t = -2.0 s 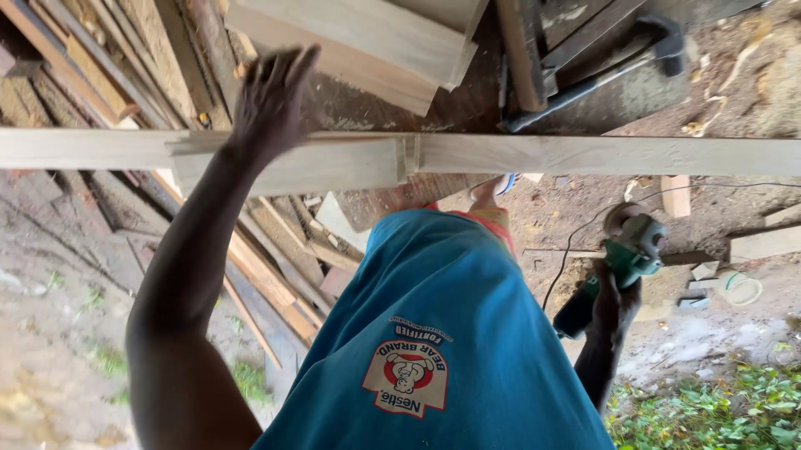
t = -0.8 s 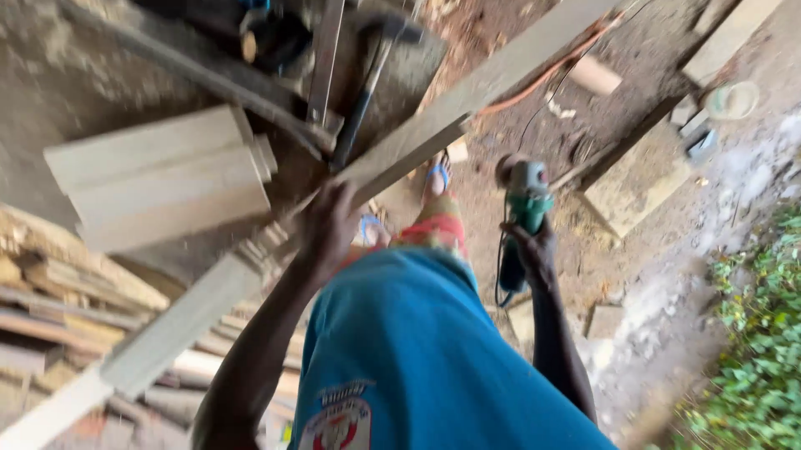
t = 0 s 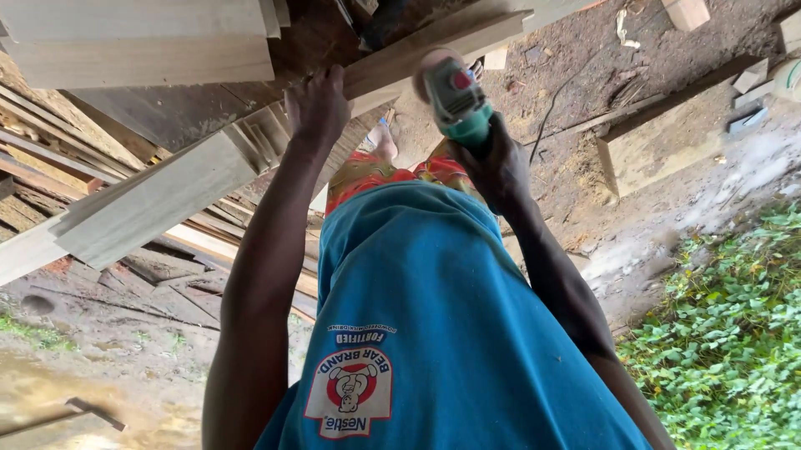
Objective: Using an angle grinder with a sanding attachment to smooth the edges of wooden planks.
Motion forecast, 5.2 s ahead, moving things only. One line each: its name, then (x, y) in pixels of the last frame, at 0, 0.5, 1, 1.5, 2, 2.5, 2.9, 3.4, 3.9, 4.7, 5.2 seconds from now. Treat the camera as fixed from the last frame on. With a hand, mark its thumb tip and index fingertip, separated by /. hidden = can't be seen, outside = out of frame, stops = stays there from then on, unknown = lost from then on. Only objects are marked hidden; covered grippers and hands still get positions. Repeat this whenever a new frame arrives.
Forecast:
green angle grinder with sanding disc: (463, 115) (423, 119) (449, 115) (480, 106) (515, 94) (552, 76) (507, 97) (461, 113) (512, 100) (557, 83) (601, 123)
short pale wooden plank: (407, 65) (393, 73) (380, 77) (391, 73) (389, 74) (388, 74) (389, 69) (408, 58) (405, 60) (404, 56) (414, 59)
left hand: (348, 104)/(336, 82) (333, 98)/(334, 84) (342, 103)/(339, 73) (339, 103)/(336, 83) (336, 106)/(335, 84) (332, 103)/(333, 80) (339, 97)/(333, 78) (341, 88)/(339, 85) (346, 103)/(333, 86) (347, 100)/(332, 79) (373, 97)/(354, 51)
right hand: (450, 146)/(473, 127) (411, 152)/(438, 119) (431, 140)/(458, 118) (461, 129)/(485, 116) (491, 116)/(515, 99) (527, 97)/(546, 85) (486, 121)/(510, 102) (447, 143)/(476, 109) (493, 127)/(521, 103) (531, 105)/(557, 101) (572, 130)/(589, 130)

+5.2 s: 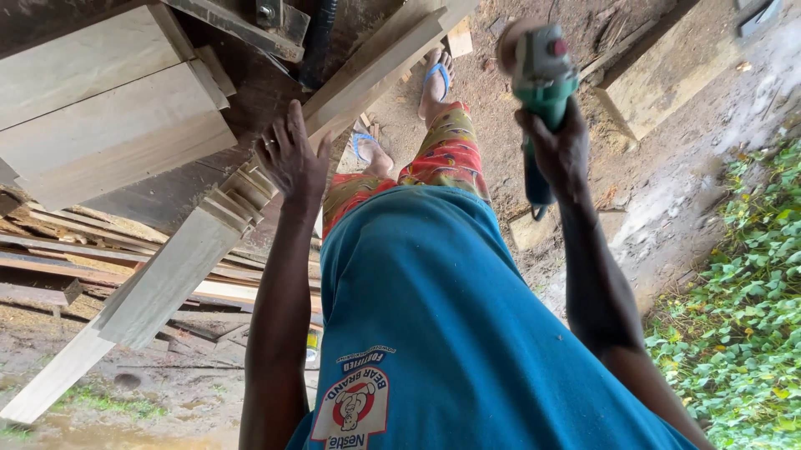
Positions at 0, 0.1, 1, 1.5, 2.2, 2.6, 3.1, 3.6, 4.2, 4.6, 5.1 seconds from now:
green angle grinder with sanding disc: (543, 95) (534, 114) (533, 134) (459, 139) (389, 137) (412, 120) (446, 96) (491, 68) (395, 129) (378, 141) (407, 123)
short pale wooden plank: (353, 87) (353, 89) (363, 94) (350, 92) (339, 99) (337, 101) (339, 100) (343, 95) (338, 97) (341, 99) (341, 104)
left hand: (329, 132)/(293, 101) (328, 135)/(287, 104) (349, 138)/(327, 125) (322, 138)/(296, 121) (312, 143)/(295, 128) (304, 144)/(292, 130) (311, 142)/(291, 125) stops
right hand: (515, 111)/(537, 103) (510, 128)/(529, 123) (503, 145)/(523, 146) (442, 171)/(462, 149) (384, 166)/(400, 127) (402, 149)/(424, 124) (429, 126)/(450, 102) (471, 96)/(490, 79) (389, 159)/(409, 128) (375, 172)/(389, 124) (399, 152)/(422, 127)

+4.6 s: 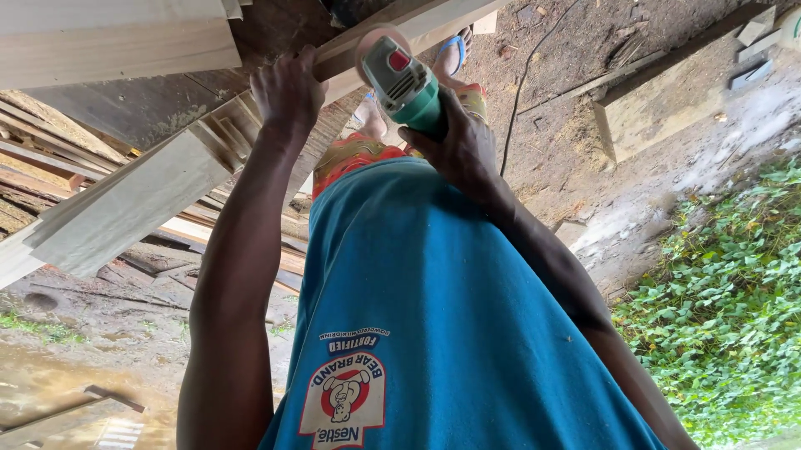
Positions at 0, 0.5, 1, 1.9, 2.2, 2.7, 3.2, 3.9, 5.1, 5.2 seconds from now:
green angle grinder with sanding disc: (414, 101) (451, 89) (483, 83) (537, 62) (571, 51) (604, 108) (598, 151) (521, 131) (469, 97) (476, 94)
short pale wooden plank: (369, 42) (368, 48) (367, 46) (370, 46) (373, 42) (398, 51) (452, 27) (397, 47) (374, 51) (375, 50)
left hand: (325, 84)/(311, 58) (325, 86)/(309, 56) (322, 81)/(306, 57) (322, 80)/(306, 49) (324, 78)/(306, 48) (375, 43)/(418, 75) (461, 91)/(431, 104) (380, 79)/(353, 31) (334, 85)/(323, 64) (340, 86)/(323, 64)
right hand: (403, 135)/(430, 86) (435, 119)/(464, 98) (463, 107)/(487, 83) (511, 87)/(536, 68) (541, 72)/(564, 60) (571, 119)/(588, 121) (574, 158)/(586, 153) (493, 154)/(515, 127) (451, 121)/(476, 96) (455, 119)/(481, 96)

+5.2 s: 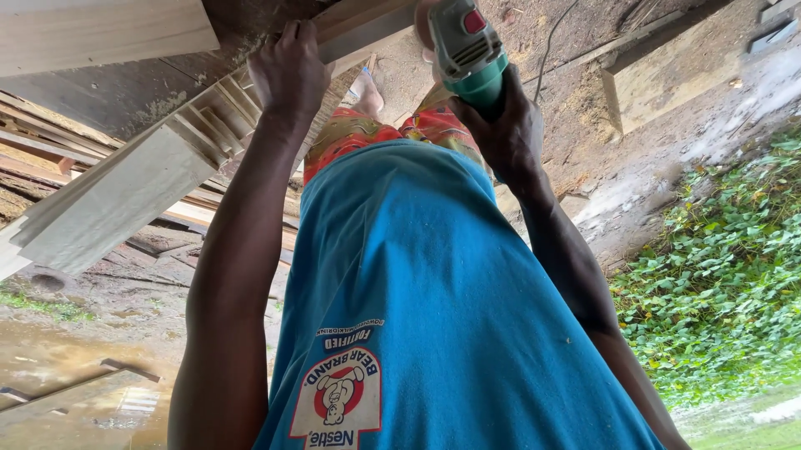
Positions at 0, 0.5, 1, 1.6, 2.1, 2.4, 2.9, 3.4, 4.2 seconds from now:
green angle grinder with sanding disc: (476, 75) (516, 62) (570, 44) (440, 88) (464, 77) (488, 65) (539, 46) (613, 16) (569, 118)
short pale wooden plank: (365, 22) (370, 24) (372, 25) (373, 23) (382, 10) (383, 10) (383, 12) (384, 8) (388, 47)
left hand: (329, 63)/(309, 40) (313, 52)/(308, 40) (300, 48)/(306, 39) (296, 52)/(308, 40) (331, 62)/(304, 50) (335, 66)/(303, 49) (330, 70)/(304, 51) (329, 60)/(302, 36) (351, 121)/(342, 45)
right hand: (452, 104)/(481, 77) (488, 89)/(518, 71) (535, 65)/(564, 48) (425, 123)/(460, 68) (448, 110)/(479, 68) (469, 97)/(504, 58) (506, 75)/(544, 48) (573, 43)/(598, 27) (539, 123)/(558, 126)

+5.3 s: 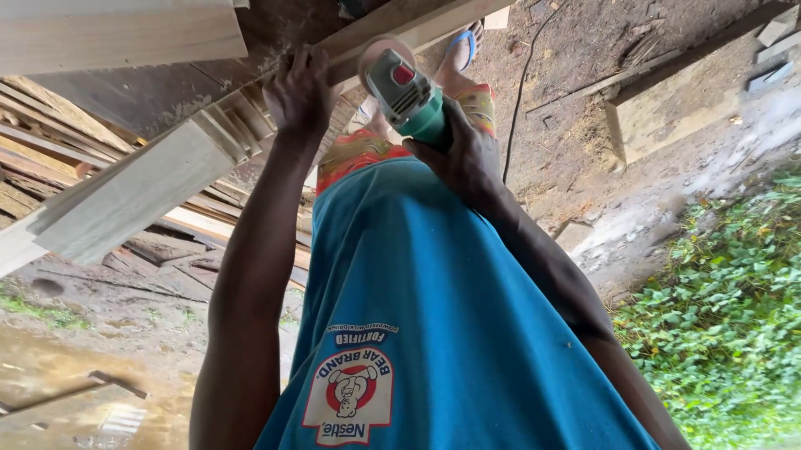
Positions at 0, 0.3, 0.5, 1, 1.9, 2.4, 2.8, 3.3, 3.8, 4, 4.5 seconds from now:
green angle grinder with sanding disc: (418, 111) (451, 98) (465, 95) (500, 82) (586, 66) (428, 113) (472, 88) (516, 76) (565, 67) (620, 75) (576, 182)
short pale wooden plank: (382, 42) (363, 48) (361, 52) (366, 51) (369, 49) (392, 33) (398, 40) (395, 39) (386, 37) (391, 38) (409, 55)
left hand: (303, 66)/(317, 65) (308, 65)/(314, 49) (307, 64)/(313, 54) (308, 81)/(309, 64) (340, 84)/(314, 60) (340, 75)/(318, 61) (331, 67)/(323, 64) (332, 71)/(320, 72) (340, 83)/(316, 58) (341, 85)/(322, 48) (414, 90)/(413, 48)
right hand: (407, 146)/(435, 96) (434, 127)/(462, 97) (444, 121)/(473, 99) (473, 110)/(502, 87) (550, 84)/(575, 63) (415, 143)/(443, 97) (452, 123)/(484, 85) (488, 104)/(524, 79) (533, 91)/(558, 75) (590, 85)/(603, 78) (549, 171)/(560, 175)

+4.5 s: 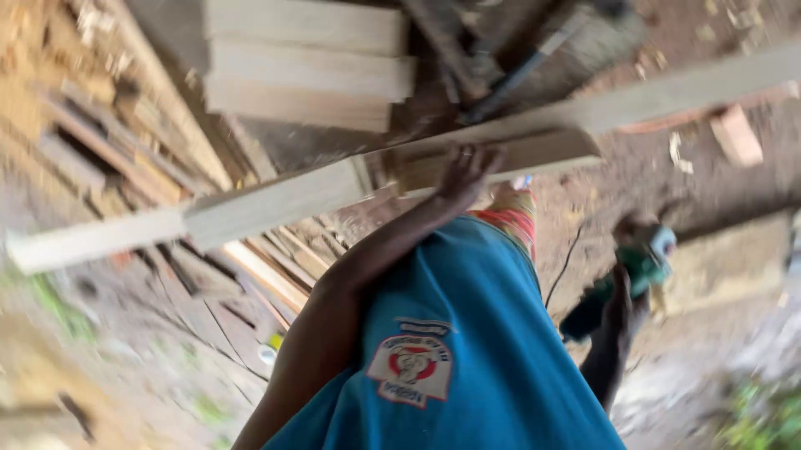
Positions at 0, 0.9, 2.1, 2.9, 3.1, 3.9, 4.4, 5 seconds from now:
green angle grinder with sanding disc: (630, 273) (602, 215) (598, 243) (625, 246) (650, 252) (544, 194) (513, 190) (550, 186)
short pale wooden plank: (494, 159) (251, 217) (261, 209) stops
short pale wooden plank: (304, 25) hidden (293, 26) (352, 57) (530, 136) (502, 144) (487, 142) (489, 142)
short pale plank with tenon: (310, 72) (310, 72) (310, 72) (302, 19) (312, 96) stops
left hand: (492, 185)/(501, 154) (278, 239)/(231, 203) (291, 70)/outside (334, 85)/(317, 60) (489, 154)/(481, 134) (442, 159)/(445, 147) (432, 155)/(443, 147) (430, 156)/(442, 144)
right hand: (606, 258)/(614, 267) (584, 217)/(598, 210) (564, 246)/(583, 242) (592, 245)/(610, 247) (613, 250)/(634, 250) (529, 212)/(551, 199) (500, 211)/(526, 193) (533, 203)/(556, 191)

